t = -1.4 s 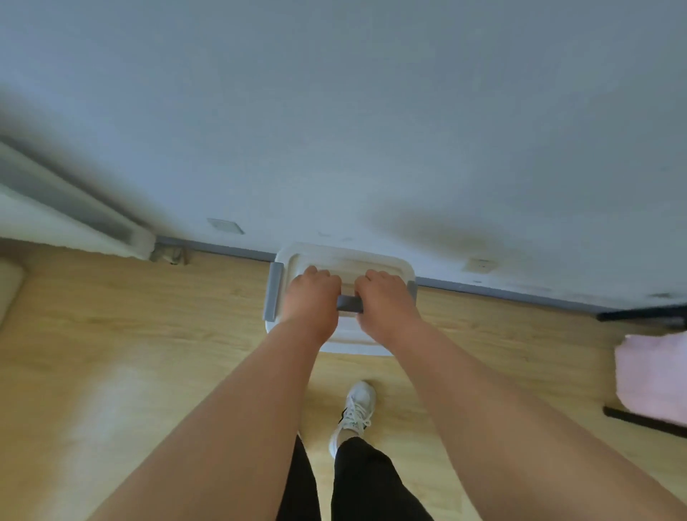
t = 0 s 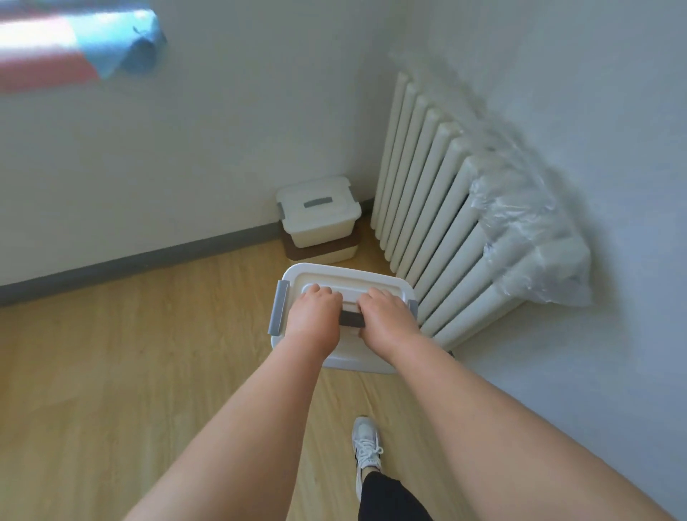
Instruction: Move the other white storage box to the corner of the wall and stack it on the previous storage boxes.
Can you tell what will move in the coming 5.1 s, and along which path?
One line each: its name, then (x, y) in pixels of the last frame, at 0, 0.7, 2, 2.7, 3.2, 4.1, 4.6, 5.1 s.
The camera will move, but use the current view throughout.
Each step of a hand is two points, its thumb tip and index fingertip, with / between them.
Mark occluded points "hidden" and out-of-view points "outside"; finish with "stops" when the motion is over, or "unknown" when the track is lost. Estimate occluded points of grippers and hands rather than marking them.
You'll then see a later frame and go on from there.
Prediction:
small white storage box with gray handle: (343, 317) (316, 202) (313, 180) stops
left hand: (333, 312)/(338, 306) (304, 198)/(310, 194) (304, 179)/(307, 178) (302, 177)/(306, 172) (296, 187)/(295, 177) (303, 171)/(295, 160) (315, 190)/(306, 180) (299, 203)/(295, 187)
right hand: (362, 319)/(357, 309) (330, 199)/(326, 193) (324, 174)/(318, 174) (323, 172)/(316, 171) (325, 174)/(318, 166) (335, 158)/(333, 150) (351, 179)/(351, 169) (335, 190)/(338, 181)

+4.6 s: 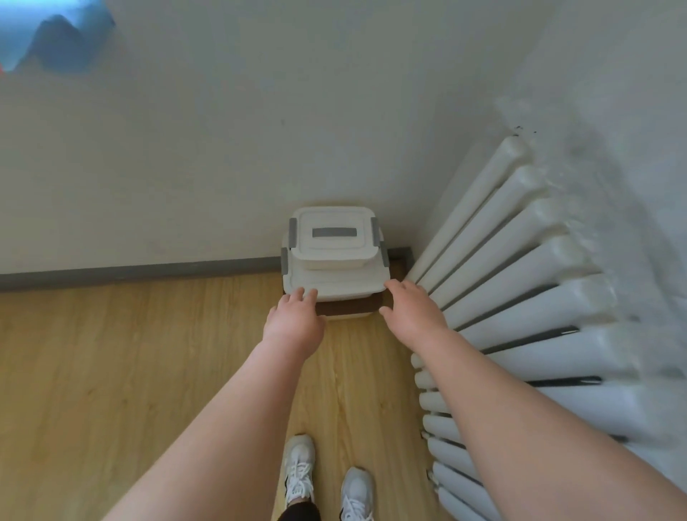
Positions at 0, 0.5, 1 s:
left hand: (320, 311)/(312, 283) (304, 281)/(303, 255) (297, 286)/(296, 252)
right hand: (383, 302)/(386, 277) (358, 271)/(366, 256) (362, 266)/(369, 248)

